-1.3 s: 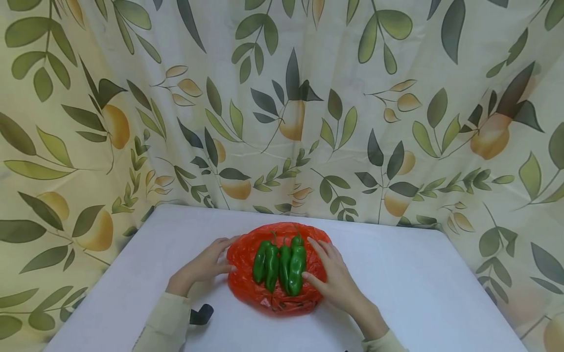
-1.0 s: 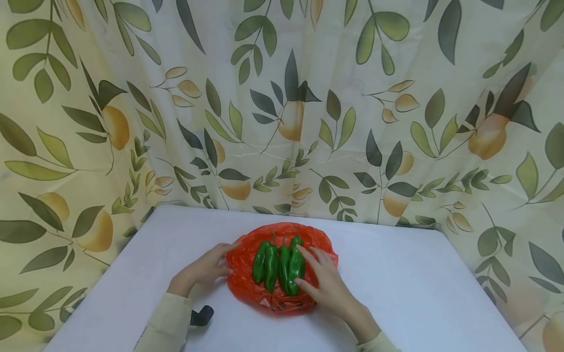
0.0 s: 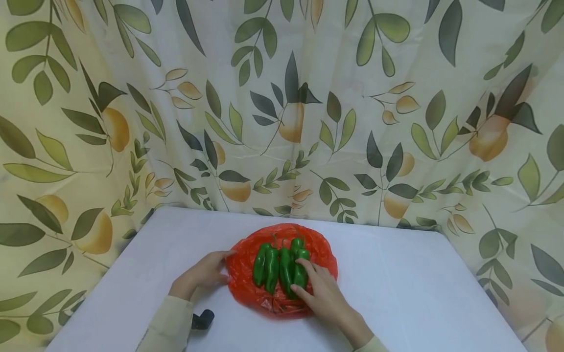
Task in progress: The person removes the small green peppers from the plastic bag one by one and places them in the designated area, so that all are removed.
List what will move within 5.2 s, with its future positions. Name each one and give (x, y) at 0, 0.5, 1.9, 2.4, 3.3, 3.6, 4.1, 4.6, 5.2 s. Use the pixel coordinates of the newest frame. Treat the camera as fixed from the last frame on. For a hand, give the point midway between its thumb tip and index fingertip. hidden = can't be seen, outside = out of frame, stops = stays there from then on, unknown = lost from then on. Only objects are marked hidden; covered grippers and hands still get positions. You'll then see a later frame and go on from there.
green pepper: (300, 270) (302, 269) (330, 262) (340, 261) (355, 260) (351, 267) (350, 272) stops
right hand: (303, 272) (304, 272) (334, 254) (344, 250) (360, 250) (357, 258) (355, 263) stops

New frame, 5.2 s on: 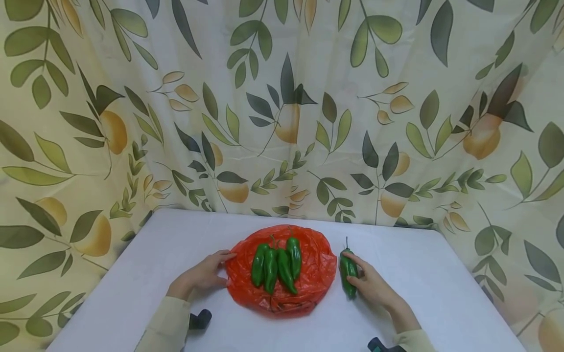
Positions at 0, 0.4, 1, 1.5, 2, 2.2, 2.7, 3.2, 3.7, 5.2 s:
green pepper: (294, 257) (294, 257) (294, 257) (294, 257) (294, 257) (294, 257) (294, 257) (297, 259) (300, 258) (318, 253)
right hand: (354, 264) (356, 259) (343, 251) (318, 252) (305, 258) (303, 261) (301, 266) (303, 270) (308, 266) (326, 250)

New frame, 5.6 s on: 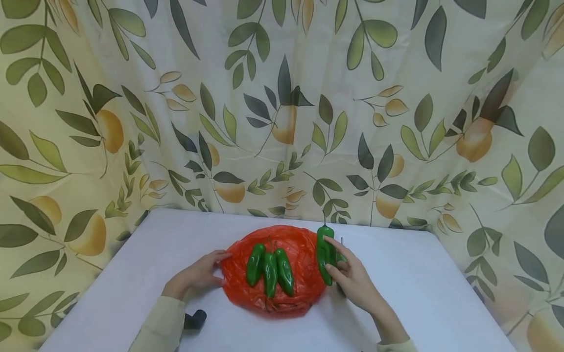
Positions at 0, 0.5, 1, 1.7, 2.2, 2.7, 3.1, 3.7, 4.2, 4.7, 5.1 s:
green pepper: (325, 254) (349, 251) (360, 254) (363, 265) (364, 273) stops
right hand: (334, 252) (357, 249) (367, 252) (370, 260) (368, 268) (367, 271) (367, 271) (368, 270) (372, 267) (375, 261) (370, 259)

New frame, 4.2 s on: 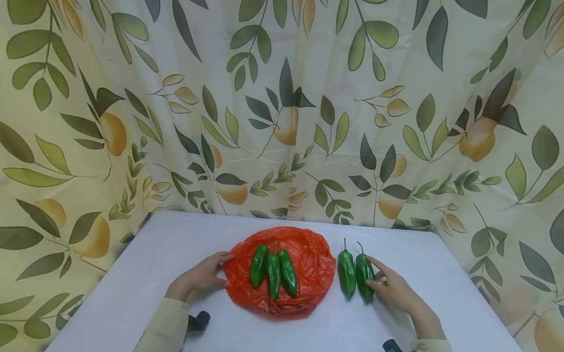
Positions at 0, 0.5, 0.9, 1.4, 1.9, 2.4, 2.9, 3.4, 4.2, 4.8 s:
green pepper: (287, 273) (287, 273) (287, 273) (287, 273) (287, 273) (287, 273) (287, 273) (287, 273) (288, 272) (300, 267)
right hand: (375, 268) (378, 262) (373, 260) (361, 259) (347, 261) (329, 268) (310, 267) (297, 277) (294, 284) (307, 274)

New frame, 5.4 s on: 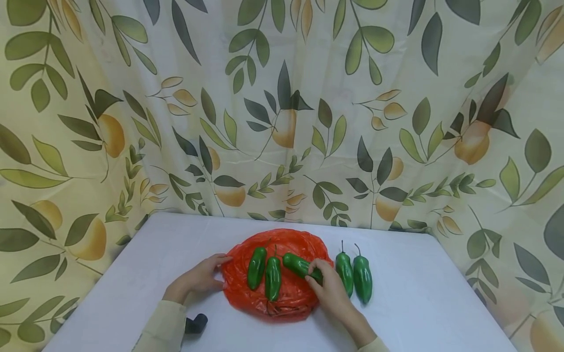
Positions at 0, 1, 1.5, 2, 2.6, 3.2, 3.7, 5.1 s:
green pepper: (302, 268) (315, 261) (325, 256) (332, 253) (342, 254) (356, 247) (365, 244) (373, 252)
right hand: (316, 273) (326, 262) (336, 264) (341, 248) (346, 250) (361, 243) (375, 237) (379, 245)

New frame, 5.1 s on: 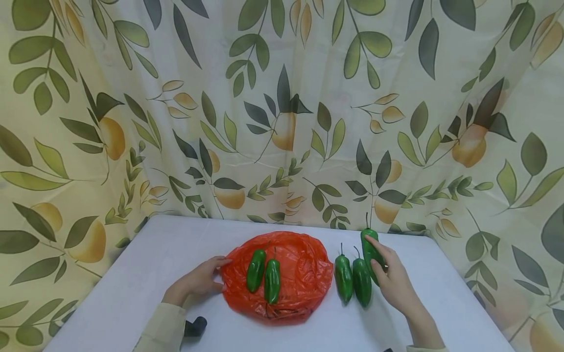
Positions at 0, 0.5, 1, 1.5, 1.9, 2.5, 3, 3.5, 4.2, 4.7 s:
green pepper: (372, 254) (378, 257) (380, 259) (382, 262) (382, 268) (381, 275) (382, 279) (382, 283) stops
right hand: (378, 247) (384, 250) (386, 253) (388, 257) (388, 261) (387, 266) (387, 269) (387, 274) stops

